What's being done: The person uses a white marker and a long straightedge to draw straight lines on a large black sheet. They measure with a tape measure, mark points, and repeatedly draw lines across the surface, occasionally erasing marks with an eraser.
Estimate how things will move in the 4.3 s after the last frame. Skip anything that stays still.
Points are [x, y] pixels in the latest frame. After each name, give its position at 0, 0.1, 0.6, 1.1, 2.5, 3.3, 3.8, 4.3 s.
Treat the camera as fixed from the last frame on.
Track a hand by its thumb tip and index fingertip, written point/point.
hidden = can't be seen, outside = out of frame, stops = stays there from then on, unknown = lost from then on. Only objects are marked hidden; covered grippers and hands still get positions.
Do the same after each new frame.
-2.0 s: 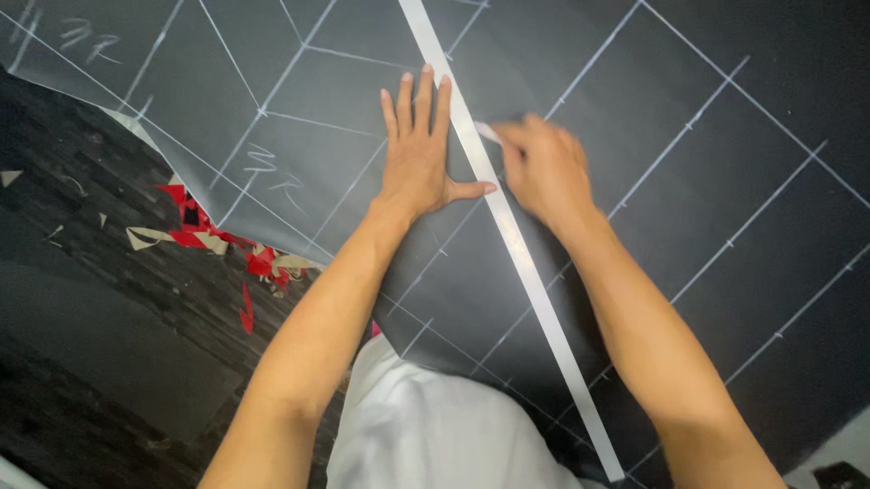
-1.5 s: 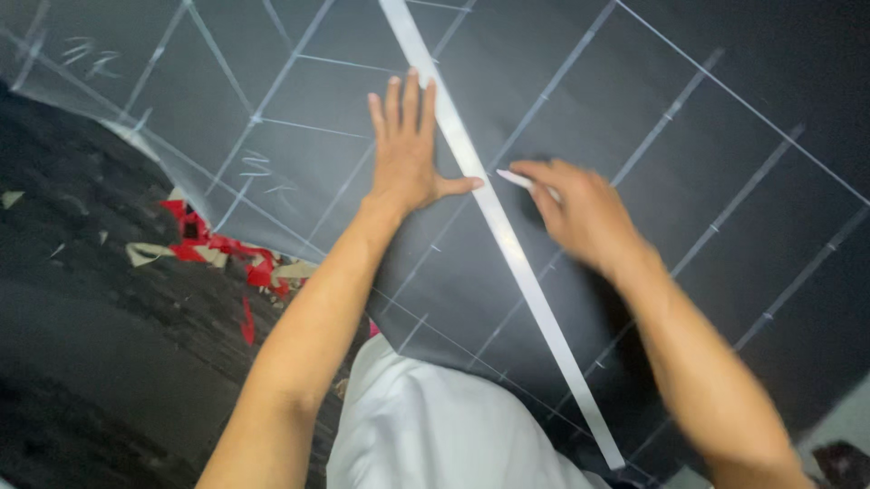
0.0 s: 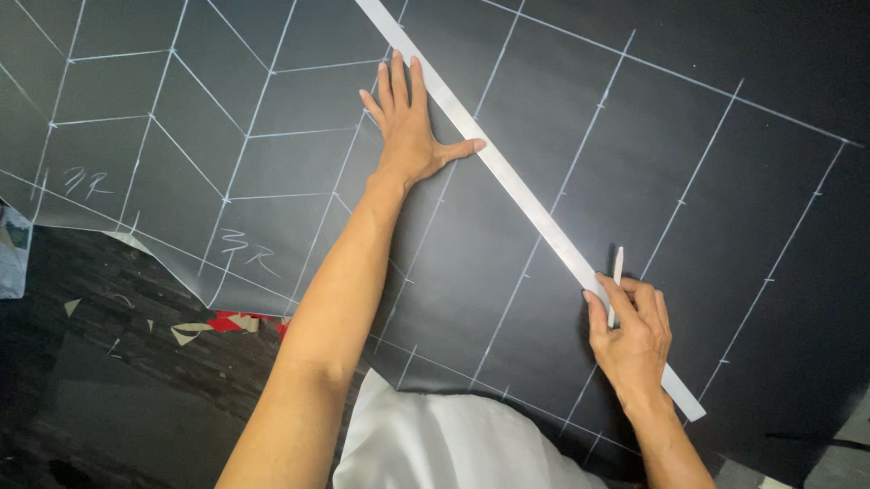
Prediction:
long metal straightedge: [500, 167] [501, 167] [504, 167] [501, 169] [482, 150] [495, 156] [494, 164] [490, 164]
white marker pen: [616, 283] [616, 283] [619, 279] [617, 278] [616, 276] [513, 133] [488, 120] [441, 72]
right hand: [587, 298]/[598, 277] [588, 298]/[599, 277] [590, 295]/[601, 275] [588, 295]/[599, 275] [587, 294]/[598, 274] [513, 138]/[506, 124] [491, 121]/[485, 112] [456, 74]/[448, 69]

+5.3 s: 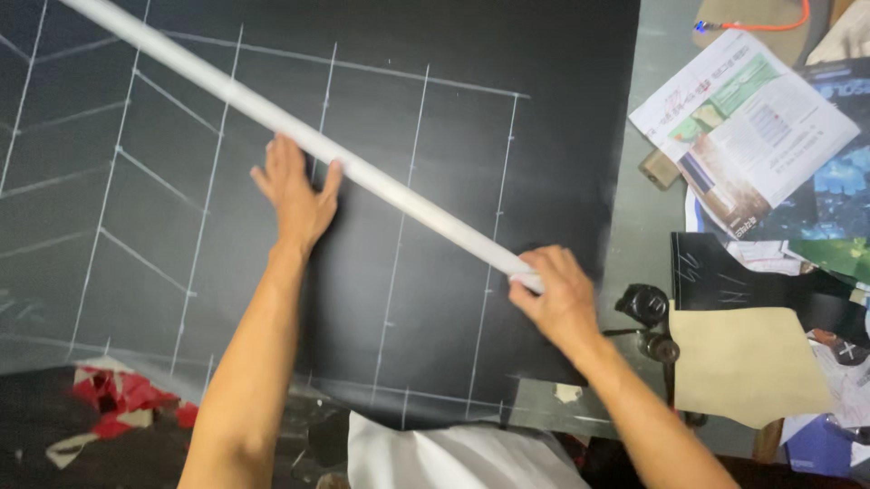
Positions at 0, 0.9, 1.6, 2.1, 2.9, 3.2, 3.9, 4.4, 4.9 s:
long metal straightedge: [315, 143] [362, 175] [369, 176] [354, 167] [364, 174] [367, 177] [388, 184] [371, 178] [375, 176]
white marker pen: [527, 281] [528, 299] [526, 289] [524, 291] [524, 291] [524, 291] [398, 173] [357, 153] [386, 171]
left hand: [339, 171]/[286, 137] [373, 183]/[296, 130] [379, 185]/[293, 128] [374, 185]/[287, 125] [377, 188]/[287, 127] [378, 188]/[287, 129] stops
right hand: [512, 286]/[522, 264] [515, 294]/[518, 272] [514, 286]/[518, 267] [513, 288]/[517, 266] [513, 289]/[515, 267] [512, 288]/[515, 266] [402, 175]/[394, 169] [364, 151]/[355, 150] [390, 164]/[385, 166]

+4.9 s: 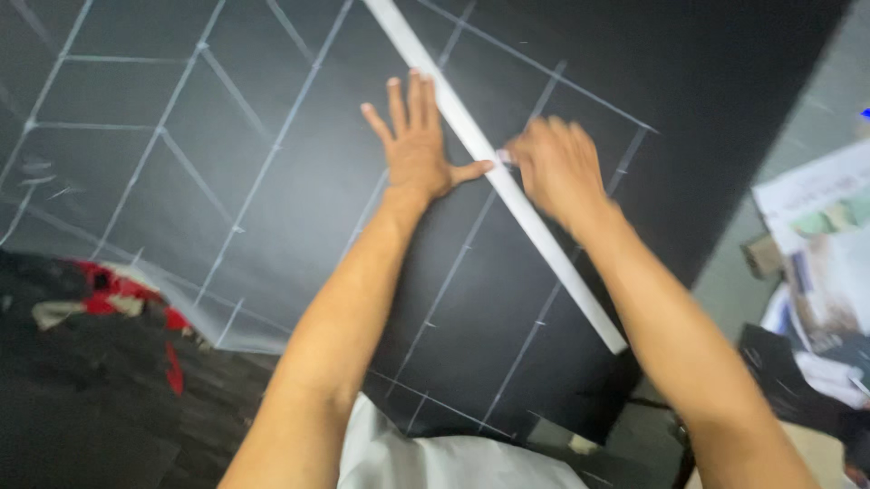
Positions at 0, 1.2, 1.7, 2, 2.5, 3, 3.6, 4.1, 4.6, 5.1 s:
long metal straightedge: [487, 156] [477, 183] [477, 188] [477, 187] [477, 189] [476, 195] [482, 204] [474, 205] [485, 222] [459, 250]
white marker pen: [507, 158] [596, 361] [592, 363] [591, 366] [591, 365] [606, 309] [518, 215] [437, 119] [566, 277] [575, 389]
left hand: [490, 176]/[417, 80] [474, 195]/[411, 98] [472, 194]/[412, 98] [473, 196]/[414, 98] [472, 196]/[414, 99] [474, 198]/[412, 101] [474, 201]/[407, 104] [473, 207]/[403, 115] [465, 204]/[401, 118] [455, 260]/[387, 173]
right hand: [515, 152]/[508, 151] [583, 362]/[596, 341] [581, 366]/[594, 344] [578, 367]/[591, 347] [579, 367]/[591, 347] [601, 322]/[600, 296] [532, 224]/[519, 213] [454, 127]/[440, 119] [558, 292]/[562, 264] [567, 406]/[577, 375]

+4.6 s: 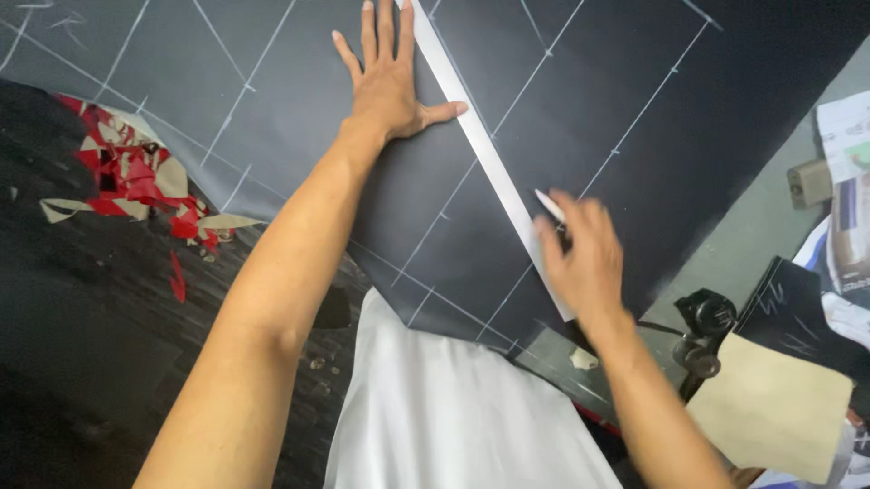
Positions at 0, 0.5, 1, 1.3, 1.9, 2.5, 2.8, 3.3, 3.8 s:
long metal straightedge: [480, 140] [444, 168] [447, 173] [447, 174] [448, 178] [449, 176] [448, 176] [452, 187] [451, 194]
white marker pen: [552, 208] [544, 320] [532, 332] [530, 335] [528, 335] [530, 335] [528, 336] [535, 293] [487, 218]
left hand: [460, 117]/[395, 3] [441, 178]/[372, 71] [442, 181]/[385, 64] [443, 183]/[388, 65] [442, 183]/[390, 65] [445, 185]/[390, 67] [445, 185]/[391, 65] [446, 185]/[387, 67] [443, 189]/[384, 72]
right hand: [541, 222]/[551, 193] [533, 335]/[548, 307] [520, 349]/[531, 317] [519, 351]/[529, 320] [518, 352]/[529, 320] [518, 353]/[530, 320] [517, 352]/[529, 320] [541, 303]/[534, 281] [499, 228]/[490, 218]

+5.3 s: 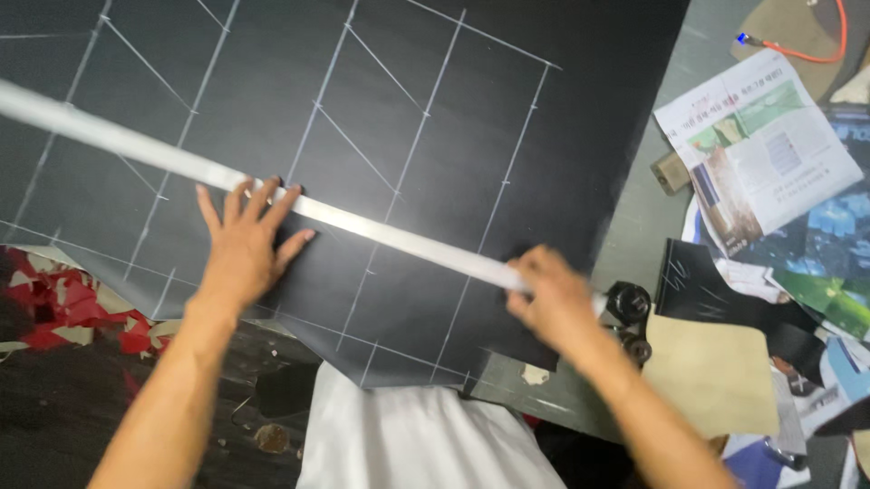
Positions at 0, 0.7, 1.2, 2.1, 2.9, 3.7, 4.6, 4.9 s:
long metal straightedge: [296, 202] [282, 184] [273, 189] [275, 189] [313, 195] [273, 201] [248, 206] [207, 212]
white marker pen: hidden [526, 167] [522, 174] [524, 175] [547, 180] [347, 158] [291, 176] [151, 189]
left hand: [311, 237]/[296, 192] [243, 208]/[157, 199] [249, 198]/[145, 202] [260, 198]/[145, 204] [283, 210]/[163, 212] [283, 210]/[156, 218] [276, 210]/[141, 224] [276, 215]/[141, 224]
right hand: [510, 300]/[508, 272] [522, 176]/[518, 156] [519, 183]/[519, 167] [519, 182]/[519, 168] [536, 186]/[535, 164] [332, 169]/[326, 165] [269, 183]/[265, 181] [142, 199]/[142, 193]

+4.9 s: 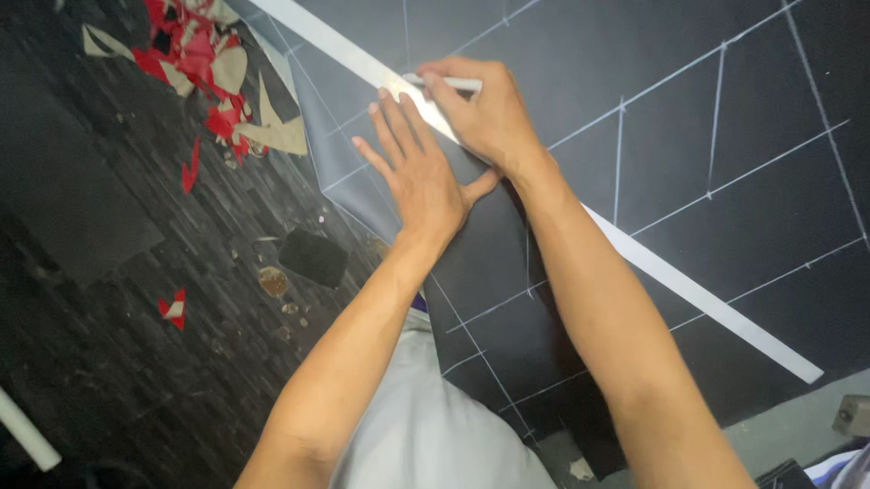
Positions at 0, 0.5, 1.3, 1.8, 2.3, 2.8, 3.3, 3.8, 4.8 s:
long metal straightedge: [455, 132] [508, 164] [570, 170] [579, 176] [581, 174] [579, 175] [571, 165] [560, 162] [555, 156]
white marker pen: [446, 83] [739, 284] [783, 306] [788, 306] [788, 304] [789, 305] [796, 301] [789, 297] [791, 288]
left hand: [503, 177]/[398, 101] [511, 177]/[412, 104] [514, 151]/[418, 80] [511, 148]/[418, 77] [513, 147]/[418, 74] [513, 147]/[418, 75] [532, 150]/[433, 80] [530, 149]/[428, 78] [535, 150]/[423, 79]
right hand: [436, 88]/[430, 79] [703, 284]/[710, 258] [745, 303]/[769, 289] [745, 302]/[773, 289] [747, 300]/[772, 286] [745, 299]/[772, 286] [755, 295]/[774, 284] [746, 290]/[760, 283] [746, 284]/[760, 275]

